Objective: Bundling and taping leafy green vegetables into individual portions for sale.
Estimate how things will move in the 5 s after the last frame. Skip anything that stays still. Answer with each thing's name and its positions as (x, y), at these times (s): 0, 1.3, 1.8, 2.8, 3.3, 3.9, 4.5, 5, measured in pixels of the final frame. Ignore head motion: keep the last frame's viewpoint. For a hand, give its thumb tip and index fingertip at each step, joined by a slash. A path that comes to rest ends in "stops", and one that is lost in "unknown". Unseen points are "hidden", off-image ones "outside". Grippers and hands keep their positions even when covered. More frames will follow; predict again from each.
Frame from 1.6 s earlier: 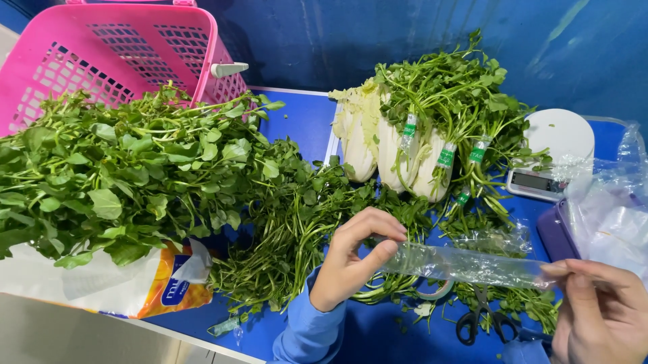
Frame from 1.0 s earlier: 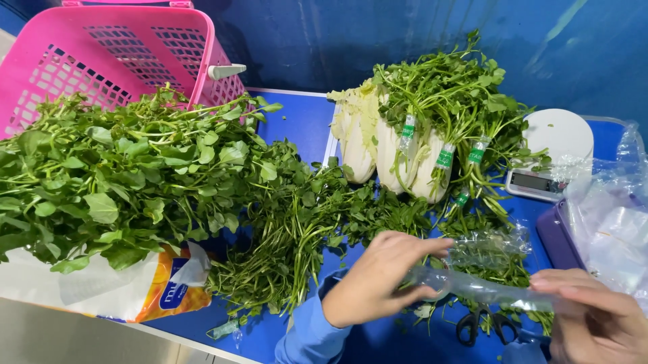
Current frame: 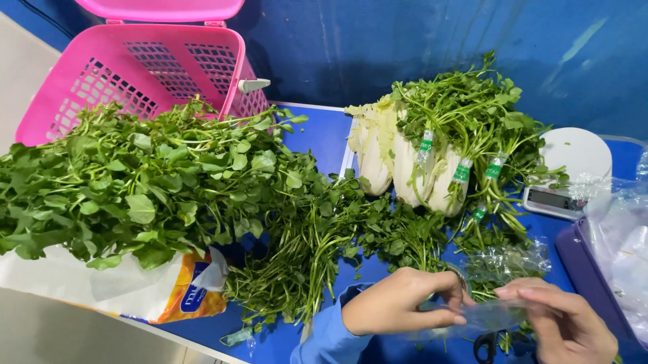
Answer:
clear plastic strip: (480, 317) (488, 303) (477, 328) (519, 362) outside (514, 276) (453, 282) (460, 294)
small bunch of watercress: (410, 239) (410, 239) (410, 239) (410, 239) (409, 246) (424, 248) (405, 238) (409, 239)
left hand: (463, 319)/(458, 307) (466, 318)/(468, 281) (436, 309)/(400, 263) (418, 316)/(393, 281) (407, 300)/(401, 292) (434, 295)/(431, 302) (413, 268)/(414, 280) (419, 277)/(428, 268)
right hand: (535, 295)/(519, 287) (489, 288)/(483, 285) (488, 299)/(488, 301) (542, 351)/(540, 351) outside (514, 286)/(517, 283) (453, 293)/(456, 285) (451, 294)/(451, 282)

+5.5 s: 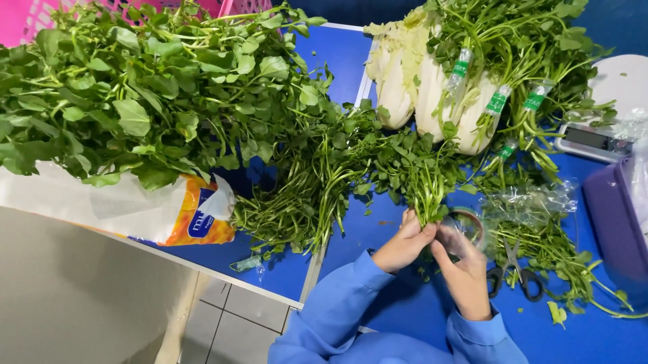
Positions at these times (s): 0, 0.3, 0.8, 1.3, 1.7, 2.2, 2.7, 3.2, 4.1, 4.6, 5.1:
clear plastic strip: (453, 239) (455, 238) (459, 237) (459, 234) (461, 232) (480, 240) (443, 233) (532, 230) (440, 235) (438, 240) (439, 241)
left hand: (433, 224)/(442, 214) (435, 220)/(432, 208) (430, 223)/(436, 224) (428, 225)/(420, 229) (428, 221)/(434, 226) (429, 219)/(422, 197) (431, 221)/(441, 215) (421, 217)/(435, 225) (437, 235)/(447, 223) (427, 223)/(438, 219) (428, 233)/(433, 211)
right hand: (434, 242)/(434, 226) (431, 244)/(434, 226) (451, 237)/(453, 228) (491, 229)/(480, 227) (489, 241)/(483, 204) (489, 254)/(498, 238) (433, 245)/(431, 235) (594, 229)/(601, 217) (425, 251)/(419, 231) (434, 259)/(455, 234) (442, 259)/(458, 242)

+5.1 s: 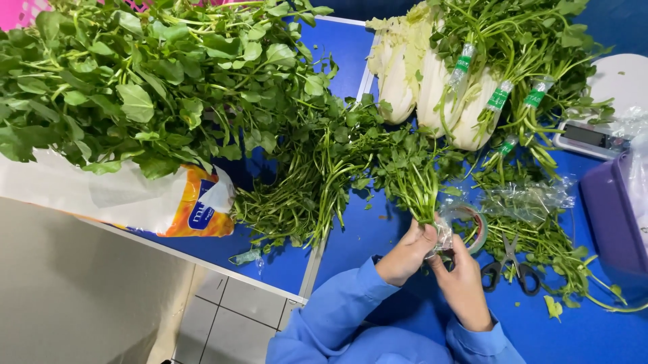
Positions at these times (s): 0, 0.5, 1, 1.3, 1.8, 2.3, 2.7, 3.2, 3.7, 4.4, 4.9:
clear plastic strip: (441, 235) (448, 229) (457, 226) (454, 224) (466, 234) (475, 233) (474, 234) (464, 235) (465, 235) (496, 226) (495, 226)
small bunch of watercress: (415, 182) (423, 183) (427, 184) (426, 184) (425, 185) (426, 187) (426, 187) (428, 188) (436, 187) (438, 188) (441, 189)
left hand: (431, 226)/(435, 205) (434, 227)/(442, 210) (440, 231)/(447, 210) (438, 231)/(447, 217) (444, 235)/(453, 217) (449, 243)/(461, 226) (445, 244)/(464, 231) (448, 240)/(449, 232) (448, 237)/(440, 232) (449, 240)/(427, 207) (435, 231)/(434, 218)
right hand: (445, 252)/(460, 236) (441, 243)/(440, 228) (443, 241)/(429, 228) (448, 239)/(424, 232) (455, 236)/(439, 225) (460, 238)/(450, 220) (458, 236)/(438, 241) (462, 235)/(445, 260) (469, 231)/(447, 247) (474, 237)/(448, 232) (481, 235)/(458, 230)

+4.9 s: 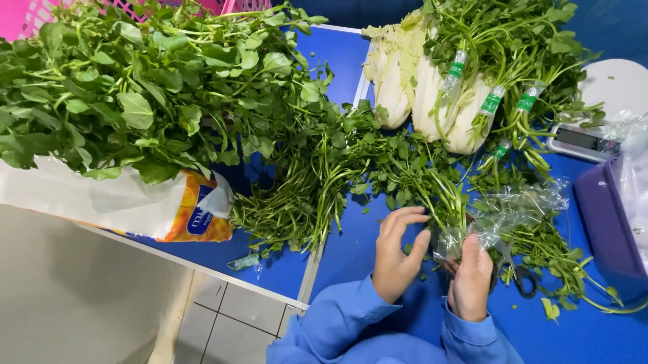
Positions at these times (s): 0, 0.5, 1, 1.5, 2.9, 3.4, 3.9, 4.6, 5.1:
clear plastic strip: (488, 227) (485, 229) (485, 227) (494, 230) (495, 232) (501, 230) (508, 226) (497, 225) (488, 227)
small bunch of watercress: (435, 192) (432, 192) (435, 192) (433, 193) (429, 191) (425, 191) (427, 192) (420, 191) (418, 191)
left hand: (428, 233)/(427, 220) (431, 241)/(422, 242) (409, 243)/(425, 226) (451, 265)/(436, 260) (436, 243)/(431, 238) (430, 240)/(427, 235) (434, 241)/(429, 239) (434, 241)/(428, 243) (431, 237)/(434, 233)
right hand: (474, 237)/(453, 233) (471, 238)/(446, 237) (472, 238)/(451, 248) (474, 244)/(457, 261) (461, 242)/(441, 236) (436, 244)/(432, 237) (447, 245)/(438, 248) (437, 252)/(434, 251) (440, 246)/(434, 261)

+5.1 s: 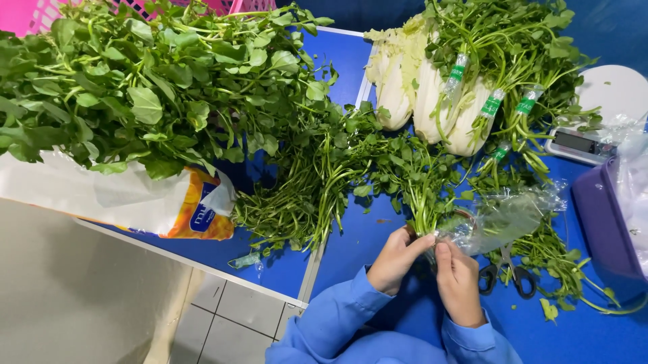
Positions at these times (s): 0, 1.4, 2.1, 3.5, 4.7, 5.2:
clear plastic strip: (490, 226) (482, 218) (476, 218) (465, 263) (468, 235) (475, 240)
small bunch of watercress: (421, 190) (413, 186) (409, 183) (400, 176) (417, 185) (408, 183)
left hand: (434, 236)/(437, 232) (427, 230)/(433, 229) (422, 225)/(430, 228) (410, 219)/(412, 207) (421, 228)/(421, 216) (416, 226)/(416, 237)
right hand: (442, 245)/(436, 260) (450, 239)/(454, 232) (458, 241)/(473, 236) (446, 260)/(432, 243) (451, 247)/(429, 249) (466, 242)/(447, 236)

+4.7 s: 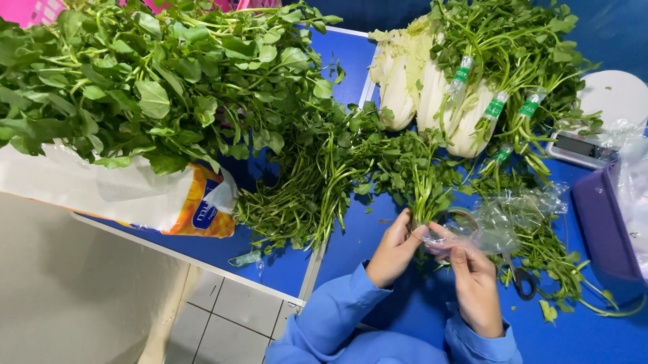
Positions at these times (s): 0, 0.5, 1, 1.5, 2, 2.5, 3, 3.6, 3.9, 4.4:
clear plastic strip: (472, 235) (478, 239) (454, 233) (469, 230) (434, 231) (432, 244) (425, 242) (436, 192) (487, 125) (489, 136)
small bunch of watercress: (420, 184) (412, 182) (446, 193) (418, 179) (428, 184) (434, 194) (433, 194) (448, 149) (508, 49) (496, 69)
left hand: (424, 227)/(424, 215) (419, 225)/(418, 236) (427, 240)/(437, 233) (408, 219)/(404, 233) (420, 227)/(430, 219) (427, 234)/(426, 241) (422, 229)/(426, 228) (436, 171)/(435, 174) (483, 112)/(460, 127) (495, 124)/(480, 116)
right hand: (455, 246)/(432, 248) (470, 241)/(450, 235) (440, 241)/(434, 248) (481, 267)/(508, 276) (423, 250)/(434, 235) (427, 251)/(428, 246) (426, 252)/(424, 253) (447, 206)/(449, 187) (485, 128)/(507, 122) (482, 149)/(497, 140)

